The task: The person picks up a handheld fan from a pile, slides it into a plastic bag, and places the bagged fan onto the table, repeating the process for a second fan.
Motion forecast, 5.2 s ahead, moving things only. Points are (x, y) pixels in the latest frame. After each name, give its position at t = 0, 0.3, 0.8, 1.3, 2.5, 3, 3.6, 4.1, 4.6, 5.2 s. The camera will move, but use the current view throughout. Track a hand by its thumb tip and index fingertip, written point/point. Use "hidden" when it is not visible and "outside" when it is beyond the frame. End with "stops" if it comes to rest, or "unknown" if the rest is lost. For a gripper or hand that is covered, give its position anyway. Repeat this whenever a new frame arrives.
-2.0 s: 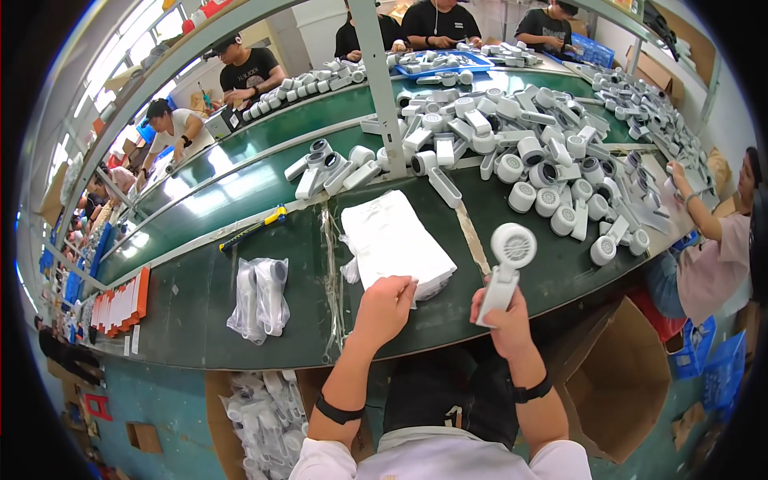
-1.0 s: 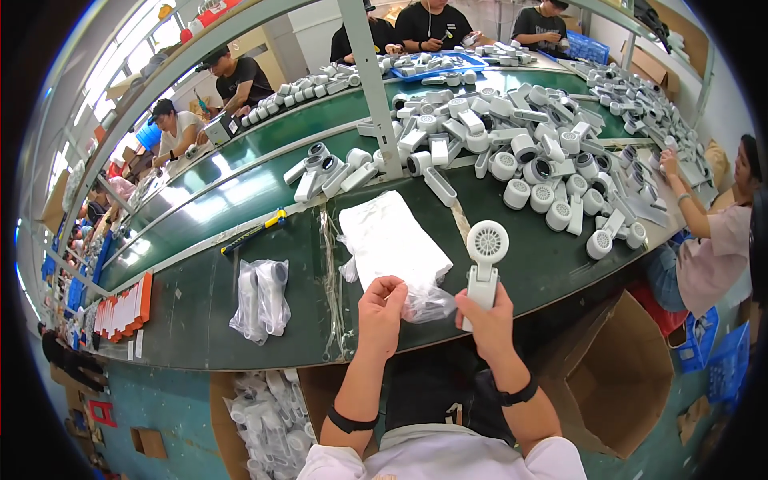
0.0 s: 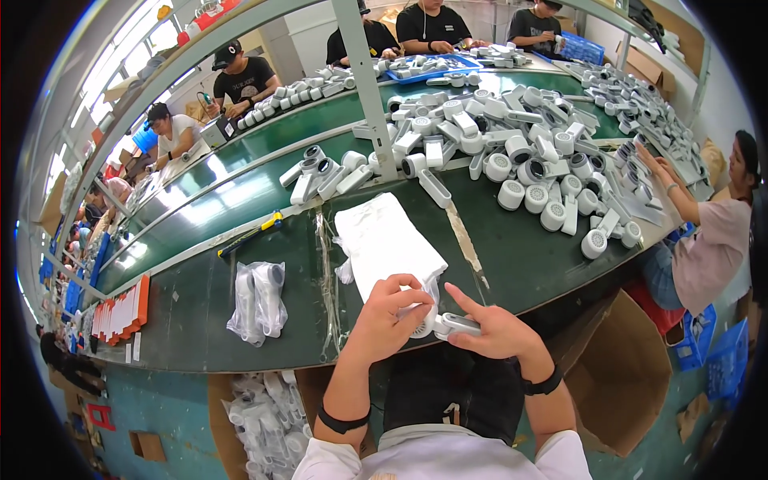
white handheld fan: (442, 324) (438, 305) (444, 281) (427, 286) (395, 278) (426, 280) (432, 283) (418, 287) (209, 328) (230, 310)
clear plastic bag: (401, 266) (408, 274) (441, 276) (427, 280) (403, 281) (430, 280) (429, 277) (415, 285) (209, 327) (229, 310)
left hand: (424, 311)/(430, 302) (428, 310)/(432, 300) (455, 334)/(454, 324) (434, 315)/(434, 293) (401, 307)/(400, 291) (418, 325)/(406, 300) (416, 327)/(415, 321) (390, 328)/(390, 305) (211, 347)/(205, 348) (221, 322)/(200, 314)
right hand: (454, 338)/(446, 294) (444, 327)/(442, 289) (448, 299)/(460, 267) (446, 295)/(445, 279) (450, 320)/(453, 313) (425, 322)/(424, 298) (442, 314)/(431, 301) (431, 325)/(432, 298) (424, 322)/(425, 315) (462, 297)/(463, 289)

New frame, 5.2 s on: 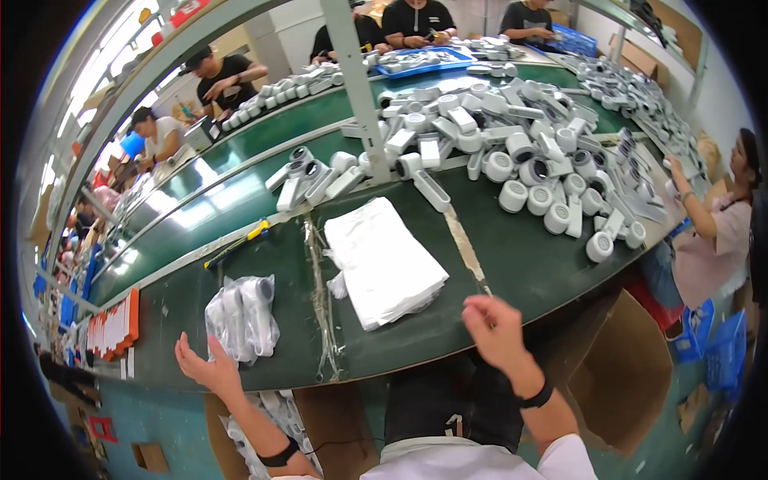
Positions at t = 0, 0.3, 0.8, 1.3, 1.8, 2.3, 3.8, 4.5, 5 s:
white handheld fan: (425, 184) (425, 184) (428, 180) (514, 254) (460, 331) (463, 334) (451, 333) (440, 326) (450, 306)
clear plastic bag: hidden hidden (388, 250) (387, 254) (386, 254) (388, 255) (392, 268) (399, 280) (430, 278)
left hand: (211, 339)/(188, 332) (387, 309)/(375, 290) (405, 300)/(399, 296) (396, 277)/(393, 272) (395, 284)/(388, 277) (401, 275)/(396, 272) (399, 301)/(397, 294) (403, 311)/(408, 306) (433, 321)/(433, 314)
right hand: (467, 310)/(468, 300) (474, 225)/(484, 207) (438, 196)/(445, 181) (501, 297)/(489, 259) (467, 343)/(458, 326) (468, 346)/(459, 327) (463, 343)/(459, 300) (447, 339)/(440, 304) (451, 319)/(450, 289)

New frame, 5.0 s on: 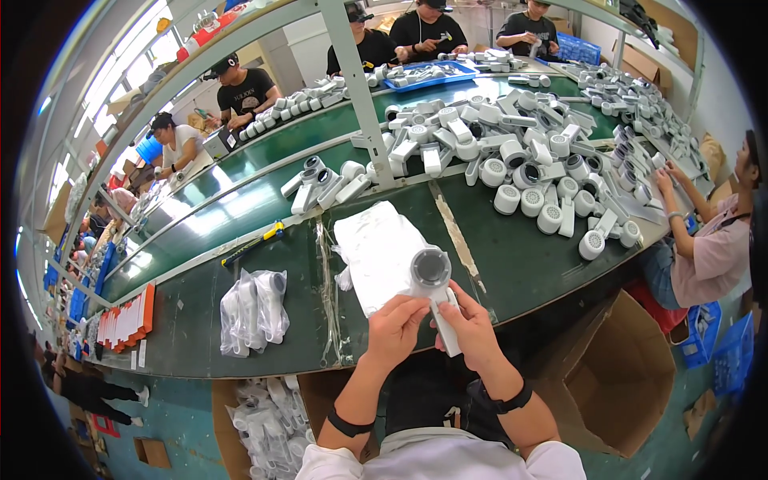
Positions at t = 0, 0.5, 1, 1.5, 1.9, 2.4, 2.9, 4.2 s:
white handheld fan: (439, 295) (442, 287) (419, 291) (384, 284) (435, 287) (379, 309) (190, 344) (223, 331)
clear plastic bag: (422, 271) (441, 282) (419, 283) (388, 279) (433, 280) (374, 302) (191, 344) (222, 331)
left hand: (424, 308)/(424, 302) (429, 322)/(427, 312) (422, 318)/(423, 300) (392, 312)/(395, 291) (420, 323)/(415, 295) (387, 336)/(396, 315) (210, 357)/(207, 358) (391, 300)/(385, 292)
right hand: (442, 307)/(442, 282) (446, 296)/(450, 277) (441, 301)/(437, 281) (449, 321)/(450, 305) (422, 333)/(425, 306) (395, 357)/(389, 330) (416, 321)/(414, 313) (609, 235)/(607, 218)

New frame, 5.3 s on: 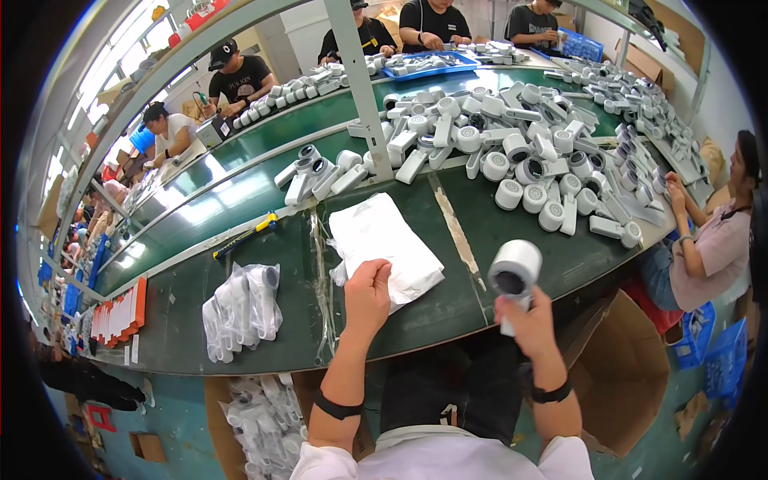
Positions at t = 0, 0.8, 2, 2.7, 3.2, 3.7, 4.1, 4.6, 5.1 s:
white handheld fan: (512, 286) (456, 340) (442, 331) (437, 312) (449, 302) (427, 300) (398, 304) (406, 302) (424, 304)
clear plastic bag: (384, 248) (394, 265) (404, 286) (412, 291) (443, 296) (429, 290) (403, 303) (412, 292) (425, 295)
left hand: (389, 269)/(385, 266) (399, 284)/(398, 281) (404, 332)/(401, 309) (400, 319)/(404, 314) (435, 355)/(446, 351) (431, 332)/(423, 307) (414, 333)/(412, 303) (418, 332)/(404, 308) (401, 337)/(385, 309)
right hand: (505, 298)/(507, 287) (455, 360)/(450, 329) (445, 343)/(439, 310) (441, 327)/(448, 294) (443, 310)/(457, 281) (454, 302)/(444, 285) (450, 311)/(445, 293) (454, 317)/(464, 286) (422, 336)/(414, 328)

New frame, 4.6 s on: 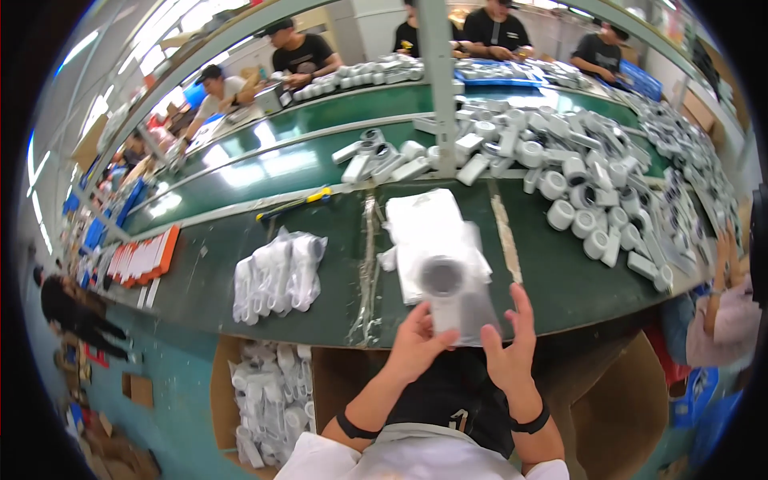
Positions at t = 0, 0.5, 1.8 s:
white handheld fan: (445, 299) (468, 303) (234, 298)
clear plastic bag: (454, 290) (471, 295) (233, 298)
left hand: (455, 330)/(445, 304) (439, 331)/(428, 301) (312, 290)/(283, 274)
right hand: (494, 320)/(510, 293) (460, 333)/(453, 324) (456, 321)/(458, 322)

